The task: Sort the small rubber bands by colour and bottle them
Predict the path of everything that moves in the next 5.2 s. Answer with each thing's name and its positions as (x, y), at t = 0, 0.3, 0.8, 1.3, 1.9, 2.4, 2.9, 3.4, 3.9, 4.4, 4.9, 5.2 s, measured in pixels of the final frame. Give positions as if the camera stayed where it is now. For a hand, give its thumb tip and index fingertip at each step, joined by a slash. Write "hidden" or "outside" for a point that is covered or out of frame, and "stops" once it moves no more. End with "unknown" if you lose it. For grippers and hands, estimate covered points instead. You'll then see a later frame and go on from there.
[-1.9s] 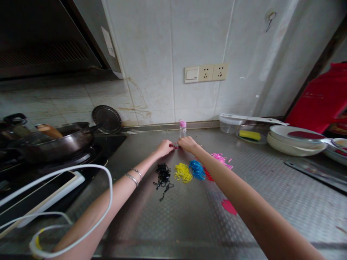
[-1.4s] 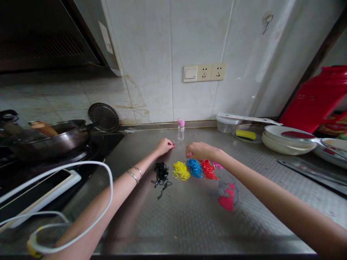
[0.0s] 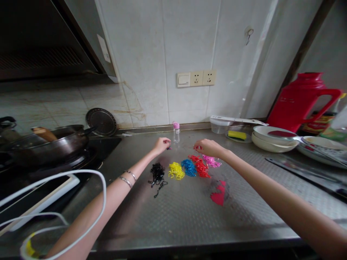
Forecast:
small black rubber band: hidden hidden hidden hidden hidden hidden hidden hidden (168, 147) (169, 147) (160, 157) (156, 165)
left hand: (169, 144)/(172, 143) (159, 148)/(159, 147) (166, 148)/(167, 147) (164, 147)/(166, 147) (167, 147)/(168, 147) (170, 146)/(171, 147) (190, 153)/(192, 153) (161, 141)/(162, 142) (166, 148)/(166, 148) (167, 148)/(167, 149) (158, 157)/(159, 159) (155, 165)/(157, 166)
right hand: (198, 150)/(195, 150) (179, 147)/(176, 147) (172, 146)/(170, 146) (172, 145)/(171, 146) (179, 142)/(177, 142) (191, 148)/(187, 147) (201, 154)/(196, 154) (189, 147)/(186, 147) (172, 149)/(171, 148) (172, 148)/(172, 148) (172, 148)/(172, 149) (175, 147)/(175, 148)

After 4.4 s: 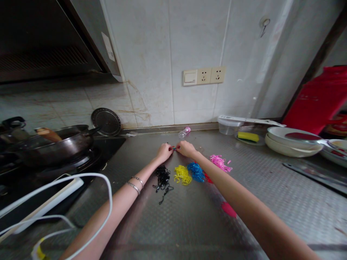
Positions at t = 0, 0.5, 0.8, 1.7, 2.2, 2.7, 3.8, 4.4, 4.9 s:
small black rubber band: (175, 149) (165, 160) (161, 168) hidden hidden hidden hidden hidden hidden
small pink rubber band: hidden (175, 150) (180, 149) (219, 153) hidden hidden hidden hidden hidden
left hand: (173, 150)/(173, 151) (163, 160)/(163, 161) (159, 168)/(162, 169) (176, 151)/(175, 151) (188, 156)/(188, 156) (187, 153)/(188, 155) (166, 144)/(169, 146) (165, 143)/(167, 145) (157, 148)/(158, 149)
right hand: (177, 150)/(177, 150) (177, 150)/(178, 150) (181, 149)/(181, 149) (222, 153)/(218, 152) (225, 152)/(220, 151) (212, 157)/(204, 155) (202, 163)/(196, 162) (204, 162)/(199, 163) (201, 154)/(196, 153)

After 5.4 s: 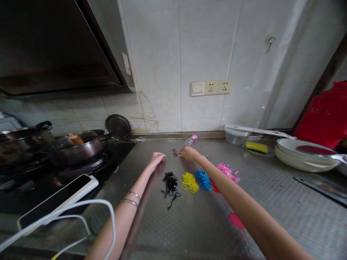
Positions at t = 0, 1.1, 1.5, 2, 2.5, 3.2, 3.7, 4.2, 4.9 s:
left hand: (164, 156)/(167, 157) (170, 150)/(170, 152) (177, 154)/(177, 153) (176, 152)/(176, 153) (195, 155)/(196, 156) (171, 147)/(171, 147) (166, 149)/(166, 153) stops
right hand: (181, 155)/(180, 153) (210, 165)/(206, 165) (212, 166)/(209, 165) (217, 167)/(213, 166) (219, 164)/(214, 164) (201, 154)/(197, 152) (179, 148)/(177, 148) (178, 148)/(177, 148) (205, 154)/(202, 155)

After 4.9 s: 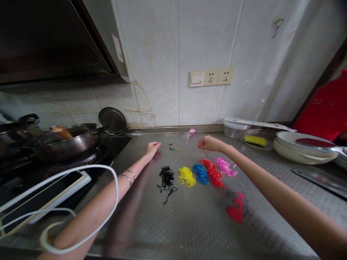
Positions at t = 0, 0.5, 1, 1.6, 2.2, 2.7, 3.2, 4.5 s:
small yellow rubber band: (177, 149) (177, 149) (177, 149) (180, 152) (184, 156) (182, 164) stops
small blue rubber band: (174, 149) (174, 149) (174, 149) (174, 149) (174, 149) (174, 149) (172, 148) (197, 154)
left hand: (161, 144)/(161, 145) (170, 147)/(171, 146) (173, 147)/(175, 147) (180, 152)/(180, 151) (175, 148)/(178, 146) (165, 147)/(166, 146) (162, 143)/(163, 145) (167, 149)/(171, 142)
right hand: (203, 147)/(200, 149) (210, 152)/(199, 150) (184, 149)/(179, 147) (179, 150)/(179, 150) (188, 157)/(183, 155) (182, 149)/(176, 147) (175, 150)/(171, 148) (199, 155)/(198, 157)

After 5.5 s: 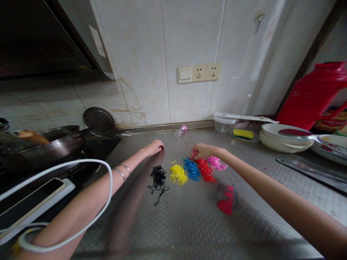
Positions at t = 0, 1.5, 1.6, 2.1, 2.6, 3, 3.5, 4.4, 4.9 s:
left hand: (161, 149)/(165, 150) (156, 153)/(157, 156) (158, 154)/(158, 156) (160, 155)/(161, 157) (160, 155)/(161, 157) (160, 155)/(161, 157) (160, 155)/(161, 156) (157, 153)/(159, 155) (156, 153)/(158, 154)
right hand: (196, 159)/(194, 158) (204, 154)/(202, 154) (206, 153)/(203, 153) (207, 152)/(204, 155) (208, 152)/(205, 155) (207, 152)/(202, 156) (208, 154)/(203, 157) (183, 134)/(184, 134) (174, 134)/(176, 131)

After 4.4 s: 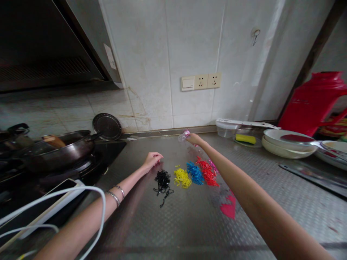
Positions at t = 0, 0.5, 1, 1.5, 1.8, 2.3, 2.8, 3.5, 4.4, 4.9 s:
small clear bottle with pink cap: (184, 136) (183, 136) (175, 132) (171, 140) (164, 142) (164, 147) (166, 151) stops
left hand: (162, 157)/(163, 158) (161, 157)/(162, 158) (161, 157)/(163, 158) (162, 148)/(163, 146) (169, 147)/(168, 143) (169, 152)/(165, 146) (171, 156)/(167, 151) stops
right hand: (186, 139)/(187, 139) (178, 139)/(179, 136) (174, 143)/(173, 135) (175, 160)/(170, 150) (175, 162)/(165, 153) (166, 147)/(171, 133) (164, 146)/(166, 144) (164, 145)/(165, 144) (160, 150)/(159, 141) (162, 149)/(161, 138)

